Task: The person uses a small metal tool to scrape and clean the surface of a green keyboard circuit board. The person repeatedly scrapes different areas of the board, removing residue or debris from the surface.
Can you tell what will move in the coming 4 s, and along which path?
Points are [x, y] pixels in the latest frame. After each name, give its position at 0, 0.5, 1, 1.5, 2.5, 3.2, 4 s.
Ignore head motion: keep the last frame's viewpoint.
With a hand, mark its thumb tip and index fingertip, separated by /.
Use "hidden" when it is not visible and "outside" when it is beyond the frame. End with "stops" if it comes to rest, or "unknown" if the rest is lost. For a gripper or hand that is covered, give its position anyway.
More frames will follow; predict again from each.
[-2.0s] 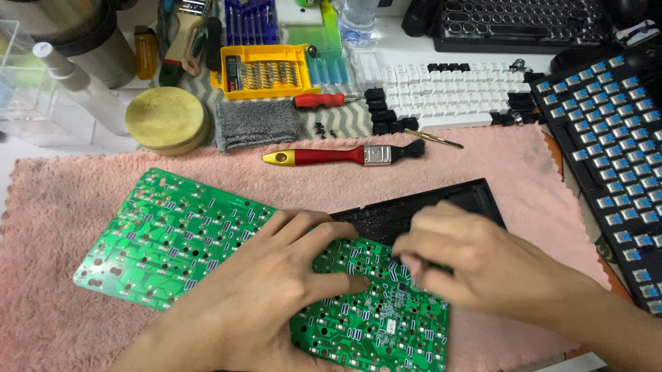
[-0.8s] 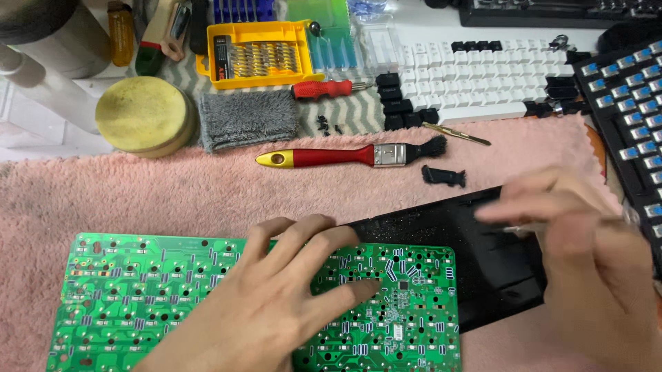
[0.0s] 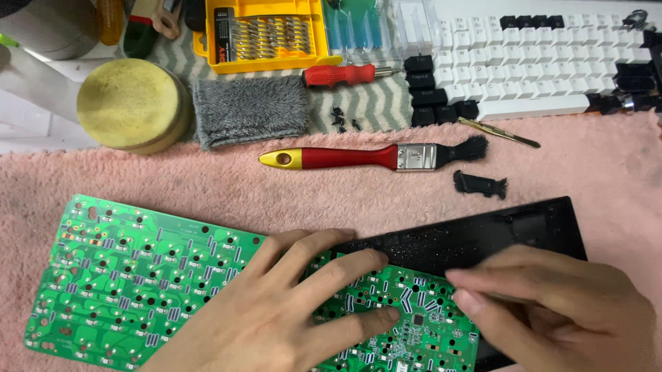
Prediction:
green keyboard circuit board: [259, 306] [266, 305] [265, 307] [267, 304] [268, 306] [268, 307] [263, 342]
small silver precision screwdriver: [499, 296] [474, 315] [481, 324] [477, 310] [479, 310] [474, 311] [459, 327]
left hand: [363, 344]/[391, 314] [361, 342]/[390, 314] [364, 341]/[391, 315] [373, 352]/[396, 316] [368, 344]/[394, 316] [361, 345]/[397, 320] outside
right hand: [459, 295]/[446, 271] [454, 297]/[430, 286] [453, 297]/[427, 287] [434, 289]/[432, 299] [436, 289]/[429, 297] [429, 288]/[428, 299] outside/[427, 364]

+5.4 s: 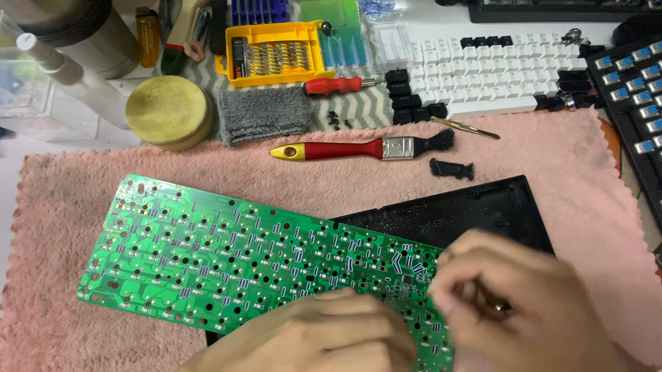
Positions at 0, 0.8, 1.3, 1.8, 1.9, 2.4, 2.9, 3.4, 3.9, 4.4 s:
green keyboard circuit board: [271, 273] [269, 270] [256, 266] [254, 263] [253, 263] [249, 257] [247, 259] [249, 263] stops
small silver precision screwdriver: [488, 301] [514, 226] [462, 263] [453, 269] [450, 269] [446, 270] stops
left hand: outside [402, 330]/[391, 257] [360, 271]/[380, 253] [369, 266]/[384, 258] [369, 265]/[383, 259] [369, 259]/[382, 252] [366, 251]/[379, 247] [368, 253]/[381, 250] [373, 252]/[380, 250] [375, 251]/[380, 248]
right hand: [441, 295]/[443, 306] [462, 240]/[483, 241] [406, 256]/[424, 268] [398, 252]/[441, 274] [397, 254]/[434, 272] [392, 265]/[428, 275] [386, 250]/[433, 263] [389, 254]/[432, 264] [390, 253]/[443, 265] [390, 252]/[436, 264]

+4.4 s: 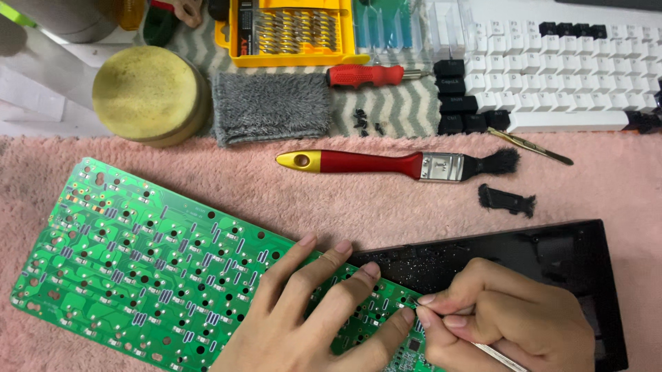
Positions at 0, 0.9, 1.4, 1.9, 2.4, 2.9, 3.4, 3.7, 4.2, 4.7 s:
green keyboard circuit board: [244, 303] [247, 304] [247, 304] [248, 304] [252, 304] [253, 304] [255, 301] [254, 303] [259, 306] [261, 310]
small silver precision screwdriver: [488, 350] [495, 354] [494, 351] [490, 353] [497, 358] [499, 359] [503, 360] [501, 360] [504, 362] [514, 362]
left hand: [400, 309]/[408, 312] [400, 310]/[408, 315] [411, 306]/[405, 306] [411, 309]/[380, 277] [411, 310]/[417, 313] [415, 310]/[416, 314] [406, 315]/[421, 318] [410, 315]/[418, 317] [416, 315]/[416, 315] [415, 313]/[394, 285]
right hand: [418, 310]/[480, 347] [419, 315]/[481, 349] [419, 313]/[478, 347] [422, 304]/[476, 343] [423, 308]/[489, 347] [422, 312]/[488, 348] [425, 312]/[497, 350] [426, 313]/[484, 349] [432, 312]/[503, 351] [431, 316]/[507, 349]

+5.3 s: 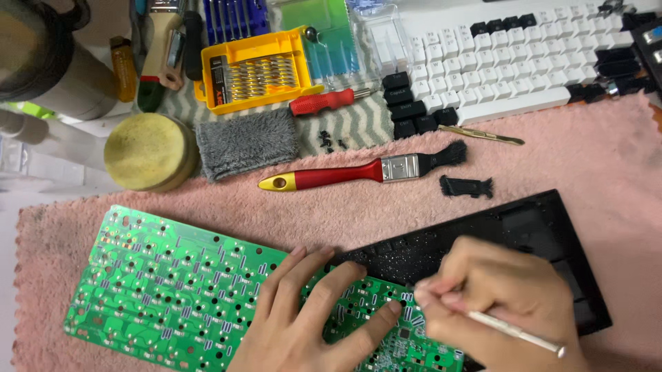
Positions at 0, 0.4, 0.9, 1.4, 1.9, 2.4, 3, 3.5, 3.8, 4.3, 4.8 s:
green keyboard circuit board: [264, 308] [271, 311] [267, 302] [262, 299] [259, 296] [263, 298] [263, 298] [263, 297] [265, 303] [265, 309] [247, 342]
small silver precision screwdriver: [491, 321] [522, 288] [513, 302] [479, 336] [473, 334] [475, 337] [474, 335] [481, 337] [568, 218] [514, 164] hidden
small black cloth scrap: [467, 187] [467, 187] [467, 187] [467, 187] [467, 187] [467, 187] [467, 187] [467, 187] [467, 187] [461, 180] [410, 321]
left hand: [397, 304]/[385, 296] outside/[396, 309] [379, 360]/[391, 320] [383, 328]/[391, 322] [384, 320]/[390, 315] [386, 323]/[390, 318] [389, 320]/[384, 319] [391, 324]/[390, 318] [375, 330]/[399, 322] outside/[401, 334] outside
right hand: [415, 300]/[475, 323] [450, 268]/[510, 300] [442, 283]/[499, 317] [408, 311]/[456, 334] [409, 302]/[465, 328] [413, 304]/[465, 333] [411, 304]/[457, 329] [415, 305]/[476, 331] [553, 178]/[518, 212] [468, 186]/[473, 181] [416, 343]/[409, 325]

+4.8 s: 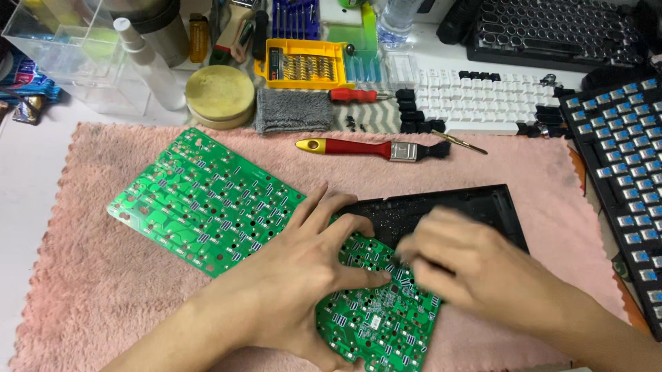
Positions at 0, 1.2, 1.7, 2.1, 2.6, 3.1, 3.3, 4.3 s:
green keyboard circuit board: [275, 248] [279, 234] [298, 226] [292, 223] [292, 217] [286, 216] stops
small silver precision screwdriver: hidden [516, 155] [476, 227] [474, 249] [460, 260] [456, 267] [452, 266] [451, 270]
small black cloth scrap: [401, 255] [436, 170] stops
left hand: outside/[393, 284] [343, 353]/[391, 264] [393, 331]/[388, 243] [405, 290]/[371, 222] [398, 283]/[372, 219] [397, 283]/[377, 227] [397, 287]/[375, 228] [397, 290]/[373, 229]
right hand: [406, 265]/[400, 257] [524, 154]/[493, 206] [459, 238]/[468, 226] [436, 245]/[452, 240] [424, 256]/[440, 250] [414, 256]/[430, 264] [411, 255]/[434, 265] [404, 256]/[451, 267]

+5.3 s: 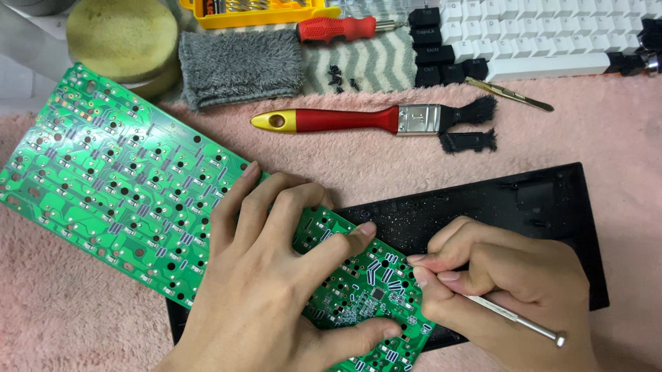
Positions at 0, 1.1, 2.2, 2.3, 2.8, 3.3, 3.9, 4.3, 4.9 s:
green keyboard circuit board: [221, 224] [240, 251] [234, 229] [232, 233] [235, 233] [235, 234] stops
small silver precision screwdriver: [486, 303] [509, 286] [495, 300] [494, 300] [497, 298] [489, 295] [492, 296] [494, 294] [515, 296]
left hand: [403, 331]/[368, 234] [372, 306]/[380, 246] [409, 330]/[380, 231] [410, 330]/[381, 233] [411, 331]/[382, 233] [409, 328]/[381, 236] [410, 335]/[385, 238] stops
right hand: [415, 270]/[489, 299] [445, 261]/[481, 294] [422, 262]/[479, 295] [421, 260]/[485, 295] [423, 264]/[481, 294] [424, 263]/[482, 291] [424, 266]/[492, 291] [419, 269]/[478, 288] [435, 269]/[513, 293]

